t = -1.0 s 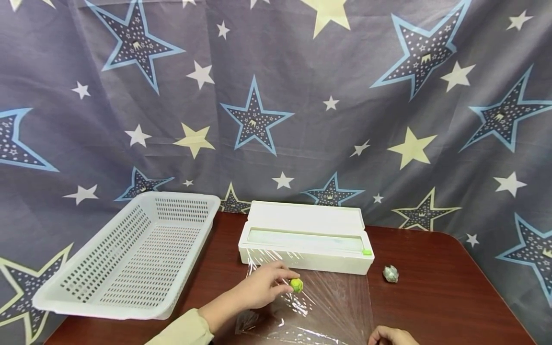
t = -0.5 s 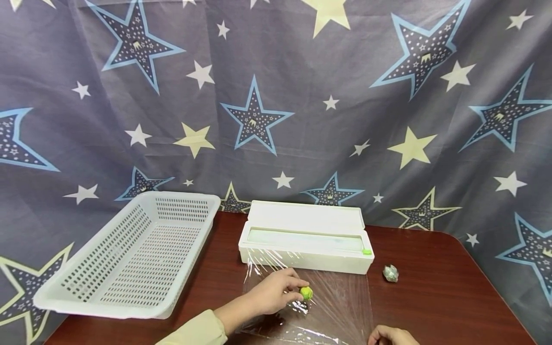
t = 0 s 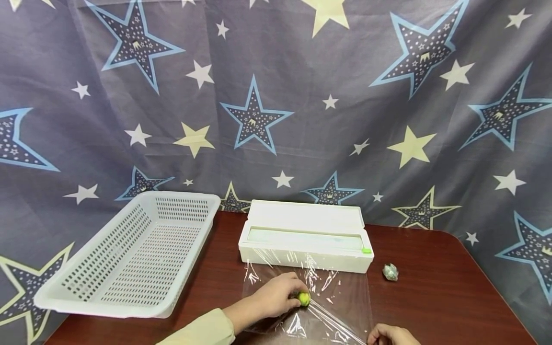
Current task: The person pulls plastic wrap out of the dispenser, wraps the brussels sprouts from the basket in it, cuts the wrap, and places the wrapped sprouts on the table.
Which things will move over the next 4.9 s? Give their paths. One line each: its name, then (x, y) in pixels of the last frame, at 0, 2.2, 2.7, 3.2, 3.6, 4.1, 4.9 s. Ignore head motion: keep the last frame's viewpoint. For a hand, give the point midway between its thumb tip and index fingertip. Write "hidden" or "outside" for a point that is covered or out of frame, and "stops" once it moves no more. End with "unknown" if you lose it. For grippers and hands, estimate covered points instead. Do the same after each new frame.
left hand: (300, 298) (237, 326) (236, 319) (235, 313) (237, 307) (239, 300) (241, 290)

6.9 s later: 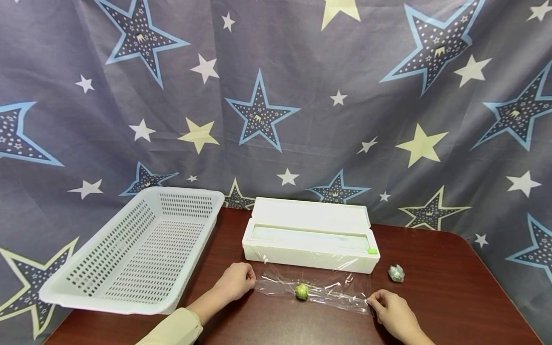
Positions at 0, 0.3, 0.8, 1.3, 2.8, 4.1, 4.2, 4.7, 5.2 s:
left hand: (247, 282) (247, 284) (246, 283) (245, 283) (244, 282) (250, 281) (250, 281) (258, 279) (271, 275)
right hand: (362, 300) (361, 300) (361, 300) (361, 302) (363, 301) (369, 291) (371, 287) (371, 256) (360, 251)

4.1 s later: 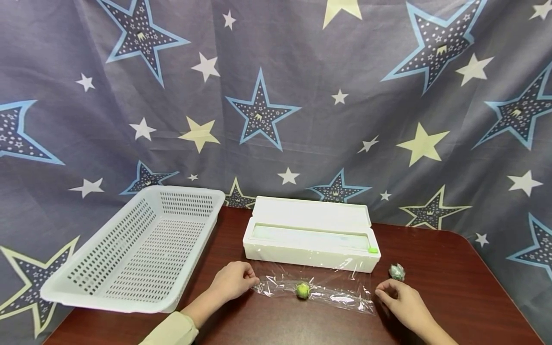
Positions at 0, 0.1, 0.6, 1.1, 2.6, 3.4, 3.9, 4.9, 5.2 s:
clear plastic wrap sheet: (311, 285) (311, 285) (347, 293) stops
left hand: (250, 280) (251, 280) (259, 278) (271, 274) (364, 247) (368, 250) (369, 250) (364, 251) (363, 250)
right hand: (369, 290) (371, 286) (372, 256) (361, 251) stops

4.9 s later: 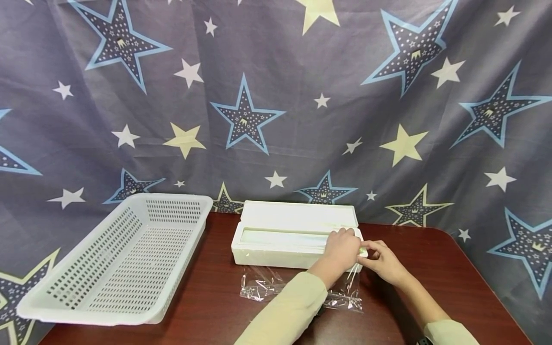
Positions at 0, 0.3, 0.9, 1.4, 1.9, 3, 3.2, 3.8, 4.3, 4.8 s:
green slide cutter of the dispenser: (361, 251) (360, 250) hidden hidden hidden (302, 246) (294, 246) (255, 243) (245, 243) (242, 243)
left hand: (351, 251) (350, 250) (348, 250) (347, 248) (327, 246) (291, 245) (281, 245) (243, 242) (235, 243) (231, 239)

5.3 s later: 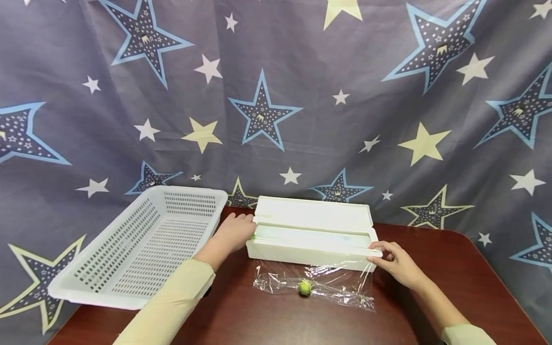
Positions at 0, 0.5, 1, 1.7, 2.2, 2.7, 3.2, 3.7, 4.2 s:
clear plastic wrap sheet: (313, 282) (313, 282) (313, 282) (315, 280) (315, 279) (314, 282) (314, 288) (314, 293) (316, 299)
left hand: (244, 234) (245, 237) (247, 246) (251, 246) (252, 247) (248, 251) (246, 273) (246, 292) (247, 299)
right hand: (363, 253) (363, 252) (364, 253) (365, 260) (366, 260) (366, 271) (371, 290) (372, 307) (372, 313)

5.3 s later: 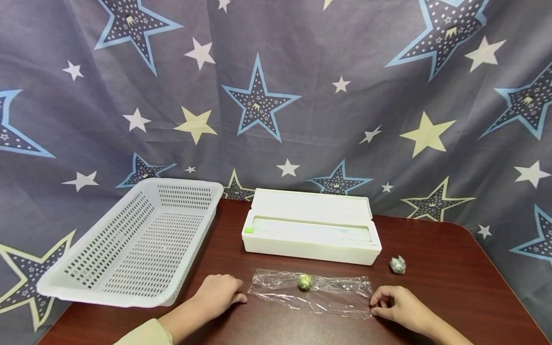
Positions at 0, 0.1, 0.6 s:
left hand: (237, 298) (238, 297) (264, 277)

